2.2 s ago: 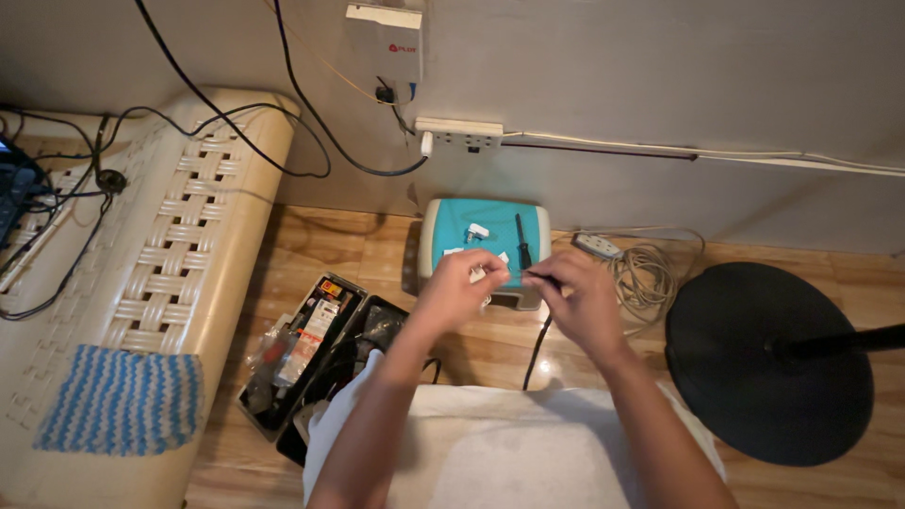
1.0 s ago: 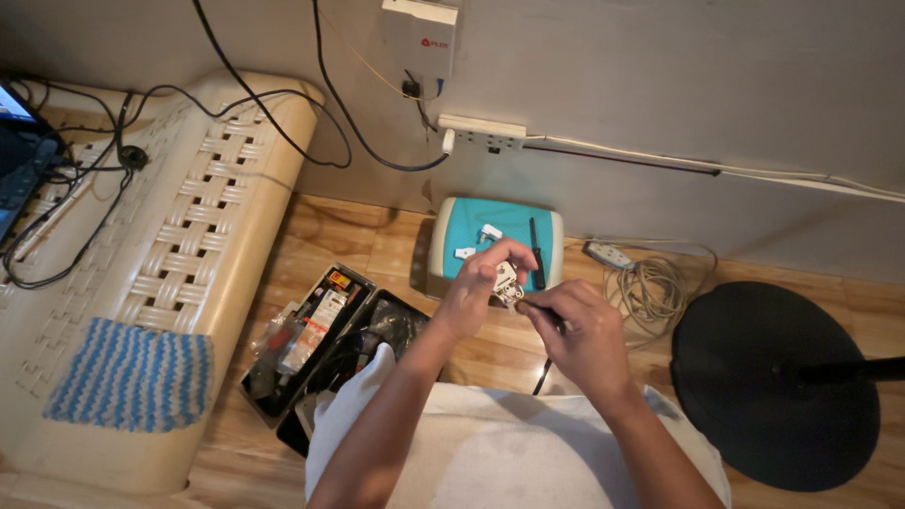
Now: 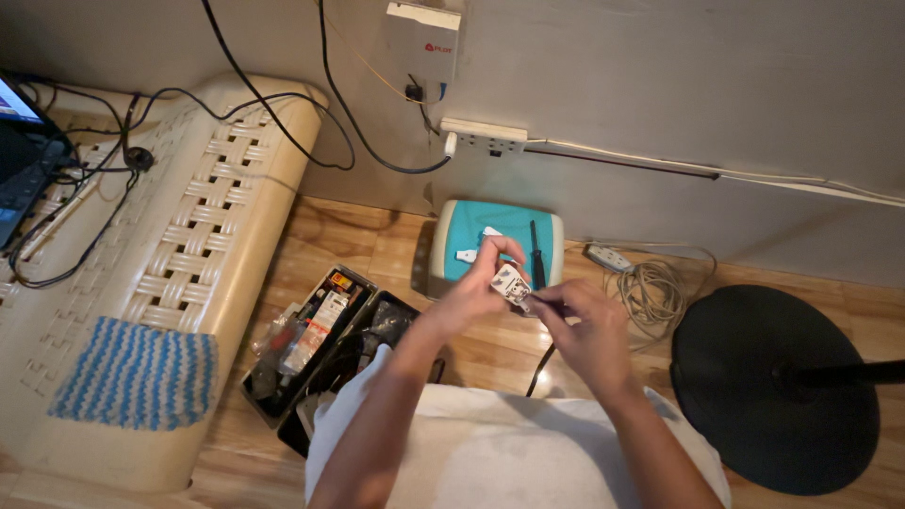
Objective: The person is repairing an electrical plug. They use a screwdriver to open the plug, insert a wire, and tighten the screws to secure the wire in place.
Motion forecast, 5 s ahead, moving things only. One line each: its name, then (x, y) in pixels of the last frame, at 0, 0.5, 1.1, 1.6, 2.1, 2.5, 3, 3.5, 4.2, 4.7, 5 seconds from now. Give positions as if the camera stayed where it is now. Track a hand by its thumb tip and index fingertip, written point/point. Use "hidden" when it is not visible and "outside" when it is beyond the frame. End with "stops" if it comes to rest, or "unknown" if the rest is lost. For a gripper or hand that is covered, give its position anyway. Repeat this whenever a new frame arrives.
open white electrical plug: (512, 286) (514, 288) (515, 291) (498, 295) (485, 299) (476, 302) (477, 289) (478, 275) (495, 276) (515, 274) (510, 274)
black power cord: (547, 355) (549, 347) (554, 352) (558, 344) (547, 335) (558, 354) (559, 335) (559, 335) (538, 339) (545, 336) (552, 335)
left hand: (506, 303)/(518, 260) (497, 303)/(524, 276) (499, 306)/(525, 278) (519, 322)/(530, 287) (527, 289)/(523, 284) (511, 294)/(510, 301) (523, 286)/(525, 278) (512, 270)/(510, 265) (517, 273)/(522, 249) (532, 290)/(526, 250) (523, 293)/(527, 264)
right hand: (531, 302)/(537, 292) (539, 307)/(538, 290) (539, 308)/(551, 290) (551, 299)/(576, 278) (545, 302)/(546, 282) (548, 302)/(543, 289) (551, 286)/(546, 285) (552, 283)/(555, 273) (538, 293)/(530, 282) (549, 286)/(541, 278) (554, 291)/(552, 278)

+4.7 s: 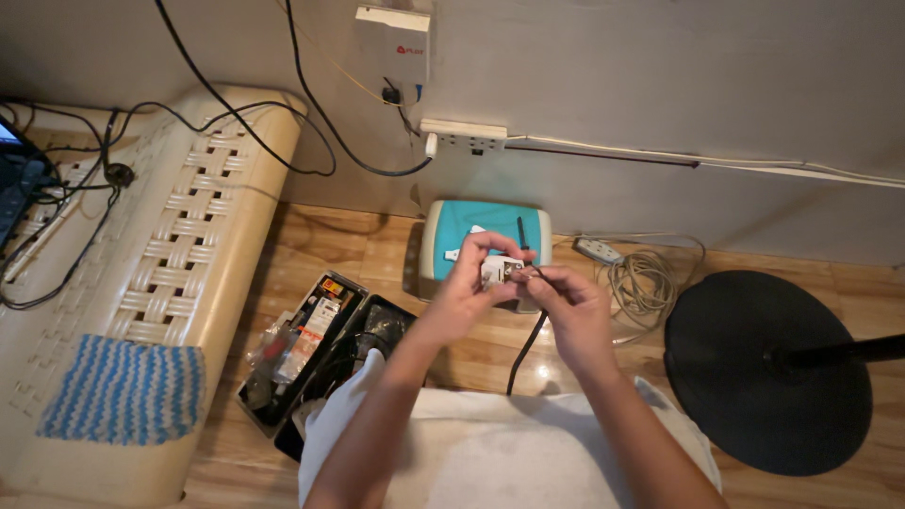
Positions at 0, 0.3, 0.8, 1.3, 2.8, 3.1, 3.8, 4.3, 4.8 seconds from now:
open white electrical plug: (501, 271) (496, 271) (503, 282) (493, 283) (481, 272) (492, 281) (494, 284) (493, 282) (487, 270)
black power cord: (534, 332) (541, 331) (564, 356) (552, 337) (562, 347) (572, 352) (573, 362) (565, 356) (556, 338)
left hand: (518, 286)/(510, 247) (510, 290)/(513, 260) (509, 298)/(522, 272) (525, 298)/(520, 288) (456, 239)/(497, 263) (474, 254)/(508, 280) (467, 251)/(510, 282) (511, 301)/(514, 278) (510, 276)/(505, 265)
right hand: (537, 282)/(529, 274) (540, 286)/(538, 274) (539, 294)/(541, 280) (536, 291)/(538, 276) (544, 292)/(541, 291) (548, 290)/(551, 289) (540, 294)/(543, 295) (538, 289)/(540, 286) (554, 272)/(546, 285)

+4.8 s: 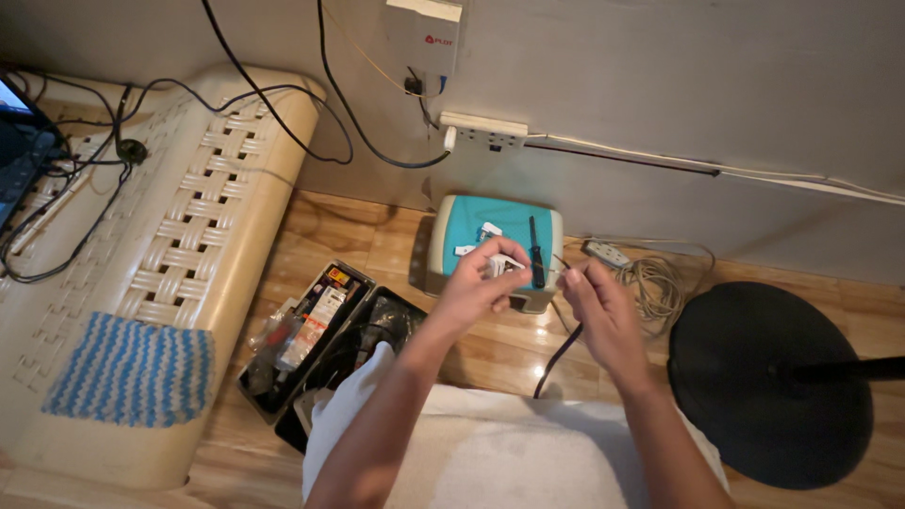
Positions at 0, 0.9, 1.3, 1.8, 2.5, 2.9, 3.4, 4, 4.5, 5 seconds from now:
open white electrical plug: (503, 267) (520, 282) (520, 285) stops
left hand: (527, 274)/(522, 263) (529, 307)/(543, 278) (530, 315)/(543, 280) (531, 316)/(544, 282) (529, 318)/(543, 279) (526, 309)/(541, 277) (530, 301)/(540, 275) (524, 309)/(538, 277) (521, 309)/(542, 281) (520, 309)/(546, 279)
right hand: (572, 273)/(562, 286) (553, 292)/(561, 292) (551, 294)/(558, 292) (551, 294)/(558, 292) (551, 292)/(557, 290) (549, 291)/(552, 289) (553, 287)/(551, 287) (550, 299)/(548, 293) stops

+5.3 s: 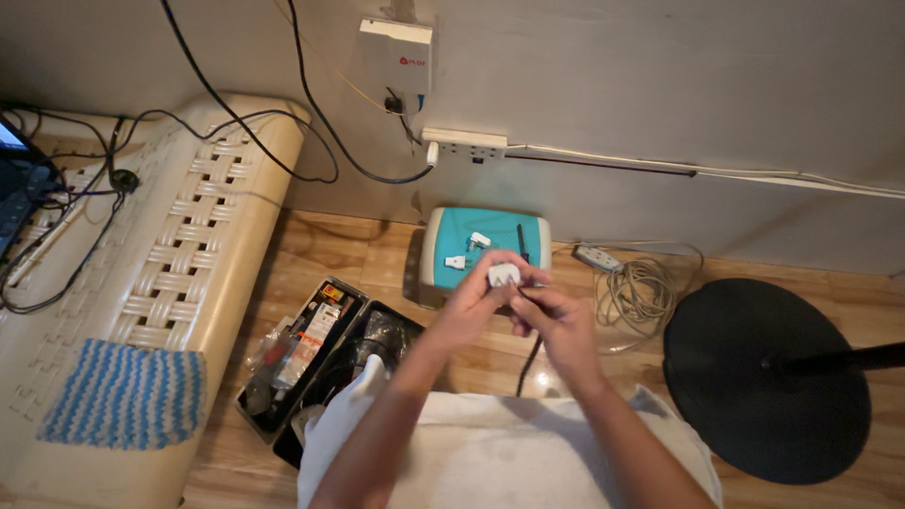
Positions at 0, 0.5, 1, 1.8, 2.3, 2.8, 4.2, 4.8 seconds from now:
open white electrical plug: (503, 277) (497, 268) (501, 269) (503, 273) (500, 272) (499, 271) (487, 247) (498, 252)
black power cord: (534, 349) (521, 369) (519, 339) (523, 343) (514, 343) (504, 347) (493, 323) (495, 342)
black screwdriver: (523, 250) (523, 250) (523, 250) (523, 250) (523, 250) (523, 250) (569, 230) (520, 281)
left hand: (514, 280)/(523, 263) (495, 284)/(500, 247) (507, 303)/(503, 243) (501, 304)/(508, 247) (498, 304)/(504, 248) (502, 296)/(506, 248) (488, 267)/(489, 221) (496, 267)/(501, 229)
right hand: (518, 302)/(509, 296) (509, 297)/(511, 291) (519, 300)/(516, 299) (519, 301)/(521, 301) (516, 306)/(518, 307) (505, 310)/(509, 301) (610, 263)/(615, 239) (569, 303)/(564, 276)

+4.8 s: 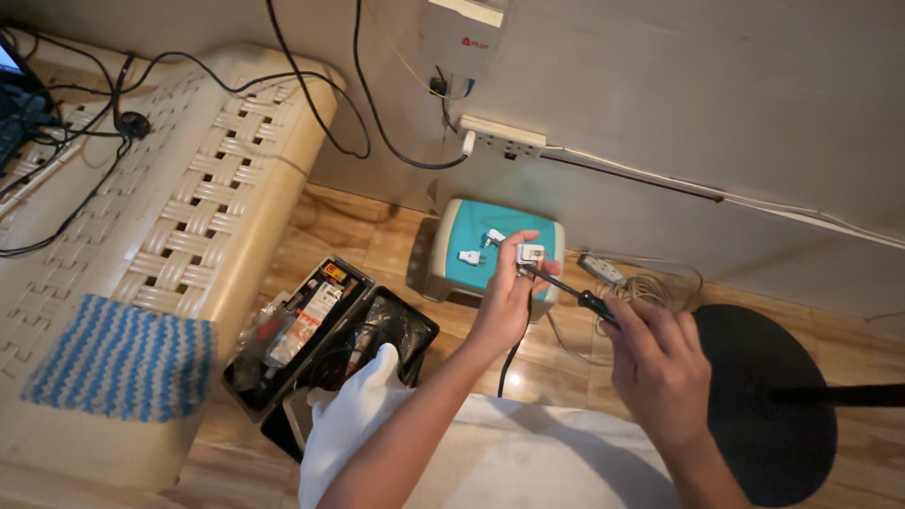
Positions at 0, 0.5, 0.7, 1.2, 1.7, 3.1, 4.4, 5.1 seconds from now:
black power cord: (515, 349) (507, 360) (507, 361) (497, 371) stops
right hand: (607, 323)/(611, 296) (609, 322)/(611, 293) (608, 322)/(611, 293) (618, 326)/(623, 311) (610, 312)/(617, 283) (606, 327)/(605, 301) stops

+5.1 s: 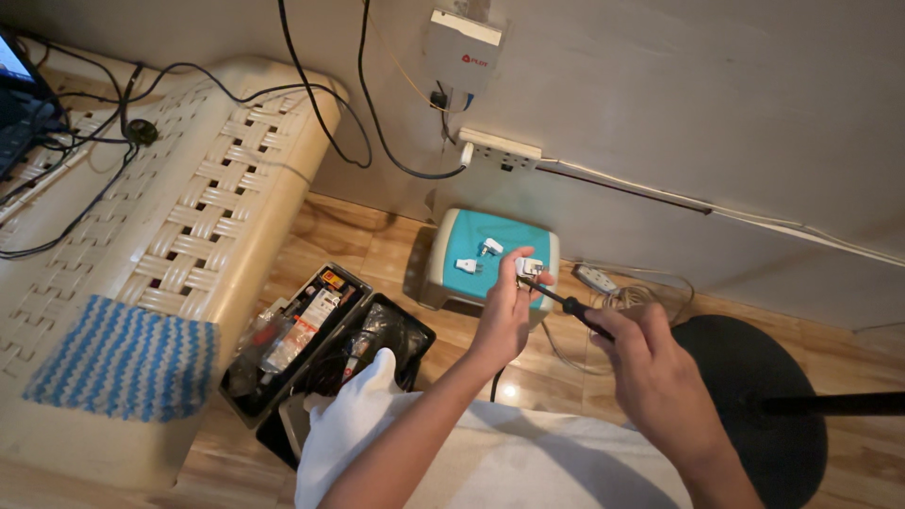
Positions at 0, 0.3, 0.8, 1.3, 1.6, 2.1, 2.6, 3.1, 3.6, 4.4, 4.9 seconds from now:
open white electrical plug: (527, 271) (528, 272) (526, 268) (524, 268) (527, 270) (521, 265) (522, 267) (524, 268) (531, 270) (528, 266) (511, 257)
black power cord: (498, 376) (498, 377) (495, 377) (491, 379) (490, 386) (490, 381) (488, 385) (487, 388) (487, 392) (506, 362) (517, 344)
left hand: (521, 287)/(530, 251) (522, 288)/(532, 254) (523, 283)/(530, 250) (523, 284)/(529, 249) (522, 286)/(531, 251) (518, 285)/(525, 246) (519, 283)/(526, 247) (519, 287)/(529, 248) (523, 291)/(535, 250) (519, 287)/(531, 250) (496, 254)/(525, 237)
right hand: (595, 342)/(597, 311) (595, 342)/(607, 309) (590, 346)/(594, 313) (606, 344)/(604, 318) (597, 344)/(596, 315) (600, 347)/(601, 305) (591, 342)/(607, 314) (583, 353)/(591, 314) (586, 330)/(600, 306) (571, 331)/(589, 315) (527, 309)/(527, 305)

